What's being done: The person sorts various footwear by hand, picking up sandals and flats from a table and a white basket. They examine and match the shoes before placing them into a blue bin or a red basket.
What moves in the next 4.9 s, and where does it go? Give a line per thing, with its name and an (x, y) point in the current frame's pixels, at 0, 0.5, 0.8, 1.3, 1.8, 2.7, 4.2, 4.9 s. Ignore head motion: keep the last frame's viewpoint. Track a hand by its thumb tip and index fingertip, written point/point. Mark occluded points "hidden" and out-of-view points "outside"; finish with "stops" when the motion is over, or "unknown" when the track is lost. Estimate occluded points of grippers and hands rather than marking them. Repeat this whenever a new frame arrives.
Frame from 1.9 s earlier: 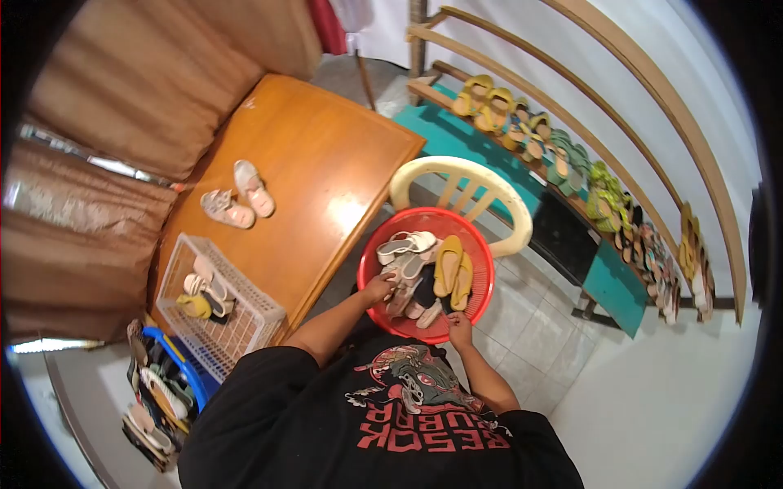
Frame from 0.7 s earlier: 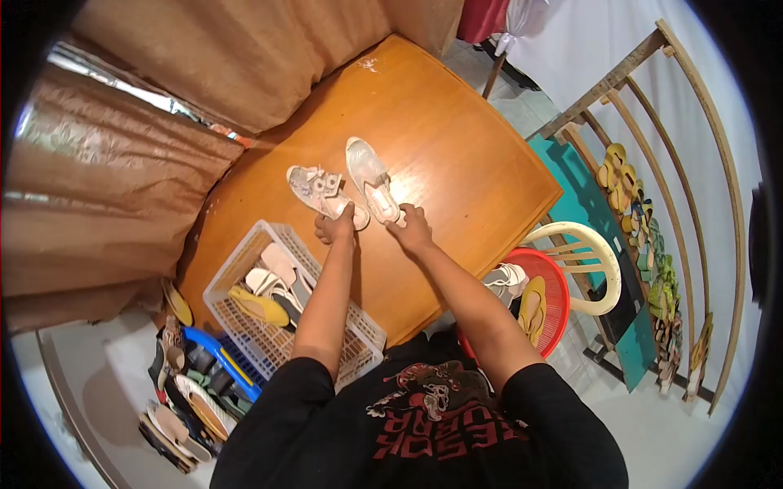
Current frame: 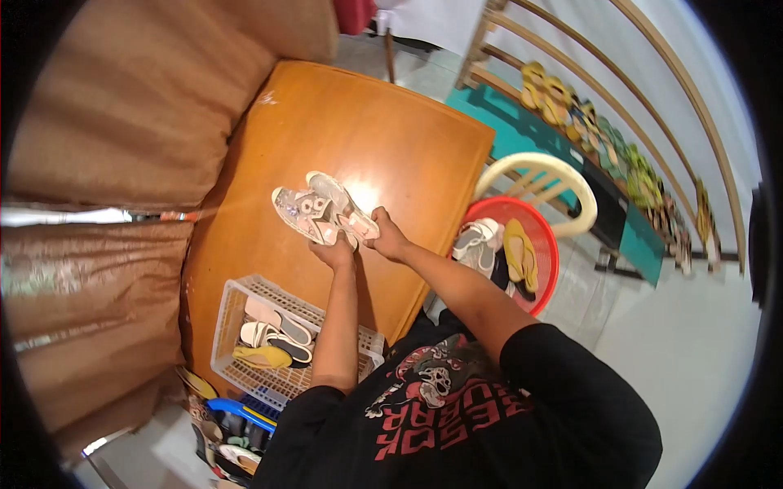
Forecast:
pale pink sandal with bow ornament: (312, 219) (394, 231) (482, 264) (500, 257) (484, 256) stops
pale pink mesh-toe sandal: (344, 205) (429, 222) (514, 274) (527, 262) (505, 257) stops
cream strappy sandal: (274, 341) (274, 341) (274, 341) (274, 341) (274, 341) (274, 341) (295, 346) (302, 353)
beige slide sandal with gray insole: (278, 320) (278, 320) (278, 320) (278, 320) (278, 320) (278, 320) (295, 325) (295, 341)
left hand: (342, 231)/(315, 234) (415, 253)/(397, 241) (482, 297)/(476, 278) (502, 281)/(494, 267) (482, 309)/(477, 298) (439, 361)/(434, 347) (325, 359)/(315, 352) (306, 366)/(295, 359)
right hand: (368, 240)/(375, 220) (440, 261)/(439, 234) (511, 309)/(511, 290) (516, 296)/(513, 287) (510, 310)/(505, 307) (490, 314)/(487, 314) (332, 364)/(322, 346) (341, 382)/(331, 363)

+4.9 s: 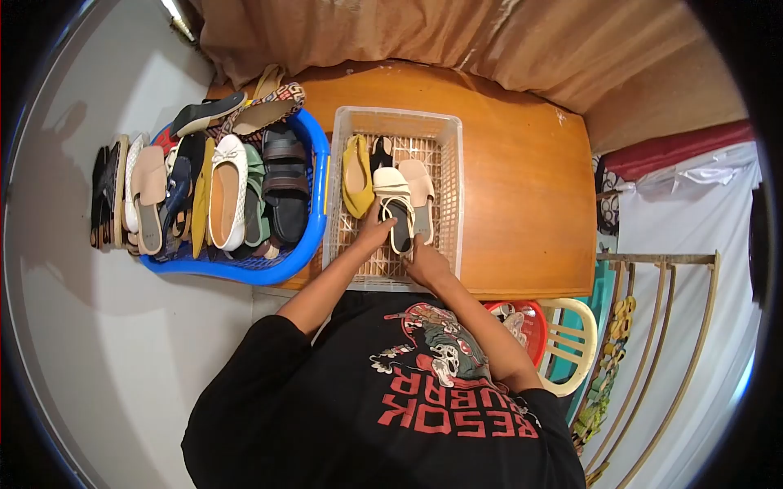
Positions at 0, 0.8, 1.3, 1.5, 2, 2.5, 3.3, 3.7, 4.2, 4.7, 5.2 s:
cream strappy sandal: (395, 209) (395, 208) (396, 211) (391, 212) (389, 213) (481, 206) (482, 192) stops
beige slide sandal with gray insole: (418, 199) (426, 202) (426, 202) (424, 201) (420, 206) (506, 211) (498, 198) (498, 205) stops
black slingback flat: (380, 159) (380, 159) (380, 159) (380, 159) (380, 159) (380, 159) (380, 159) (380, 159) (380, 176) (379, 181) (383, 184)
left hand: (394, 218)/(382, 202) (401, 267)/(405, 247) (405, 255)/(408, 232) (397, 248)/(386, 223) (393, 250)/(388, 223) (477, 249)/(493, 231) (496, 223)/(494, 206) (388, 245)/(381, 227) (355, 199)/(360, 202) (366, 217)/(359, 211) (374, 222)/(365, 205)
right hand: (406, 260)/(420, 243) (413, 273)/(414, 265) (434, 276)/(434, 264) (426, 257)/(441, 233) (416, 247)/(421, 233) (500, 256)/(503, 248) (502, 230)/(511, 214) (443, 255)/(438, 250) (380, 210)/(393, 195) (386, 207)/(391, 207) (384, 205)/(395, 204)

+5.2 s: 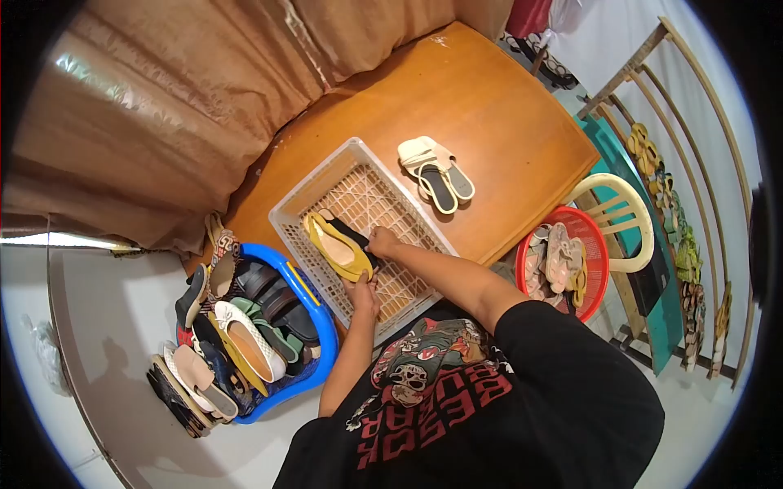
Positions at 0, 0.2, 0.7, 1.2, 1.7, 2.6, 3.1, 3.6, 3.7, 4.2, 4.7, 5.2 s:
yellow slingback flat: (338, 248) (343, 236) (482, 173) (486, 154) (483, 154) (483, 154) (483, 154) (481, 154) (494, 161) (541, 272) (536, 301) (530, 295)
black slingback flat: (350, 236) (364, 228) (488, 133) (491, 136) (499, 136) (484, 153) (491, 140) (489, 132) (504, 140) (546, 227) (570, 305) (566, 305)
left hand: (367, 271)/(351, 263) (373, 265)/(353, 255) (476, 216)/(463, 198) (498, 192)/(496, 191) (510, 206)/(497, 203) (497, 258)/(493, 244) (498, 207)/(496, 208) (510, 217)/(504, 212) (510, 218)/(499, 213) (543, 282)/(542, 266) (540, 305)/(537, 307) (529, 292)/(523, 287)
right hand: (365, 250)/(372, 241) (368, 242)/(371, 229) (494, 197)/(493, 181) (497, 174)/(497, 163) (500, 186)/(498, 173) (496, 267)/(497, 265) (489, 175)/(505, 177) (484, 171)/(496, 165) (496, 175)/(504, 169) (542, 285)/(543, 274) (542, 309)/(536, 307) (542, 304)/(533, 308)

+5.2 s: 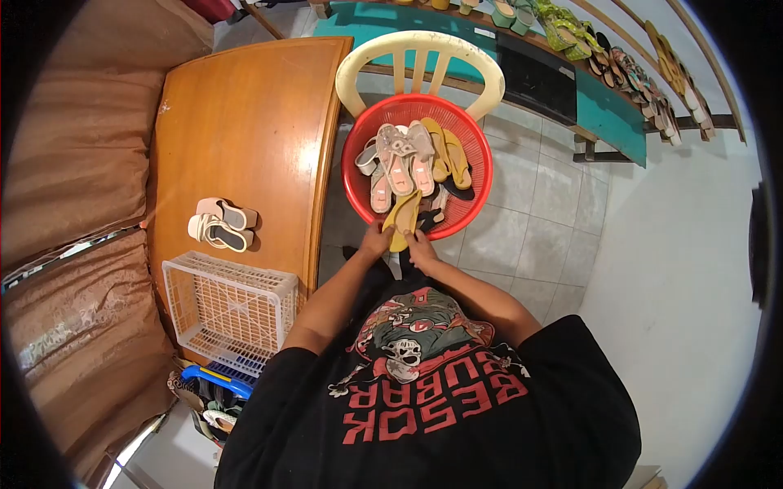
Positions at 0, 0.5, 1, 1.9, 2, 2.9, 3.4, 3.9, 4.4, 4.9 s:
cream strappy sandal: (219, 232) (219, 232) (219, 232) (218, 232) (220, 230) (313, 162) (405, 224) (436, 204) (432, 195) (432, 193)
beige slide sandal with gray insole: (226, 214) (226, 214) (226, 214) (223, 212) (222, 212) (337, 184) (412, 250) (446, 222) (447, 215) (440, 218)
yellow slingback flat: (401, 220) (386, 212) (370, 176) stops
black slingback flat: (422, 216) (411, 219) (393, 210) stops
left hand: (392, 224)/(387, 221) (374, 229)/(375, 226) (343, 255)/(341, 243) (240, 234)/(246, 228) (242, 233)/(248, 226) (307, 208)/(306, 195) (399, 234)/(395, 235) (426, 220)/(421, 226) (418, 225)/(413, 213) (413, 227)/(413, 219)
right hand: (405, 230)/(409, 234) (398, 224)/(401, 222) (368, 243)/(367, 233) (242, 229)/(247, 210) (240, 229)/(244, 210) (334, 218)/(336, 190) (417, 256)/(426, 242) (441, 242)/(445, 230) (437, 235)/(433, 219) (453, 230)/(455, 223)

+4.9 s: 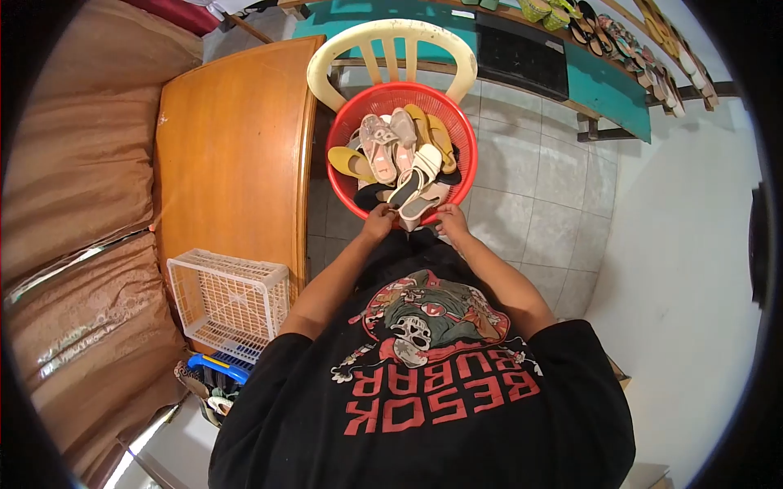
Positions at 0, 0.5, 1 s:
cream strappy sandal: (414, 178) (412, 171) (418, 162)
left hand: (395, 213)/(396, 206) (416, 213)/(411, 213) (417, 207)/(413, 211)
right hand: (437, 215)/(439, 208) (412, 190)/(421, 193) (427, 177)/(427, 183)

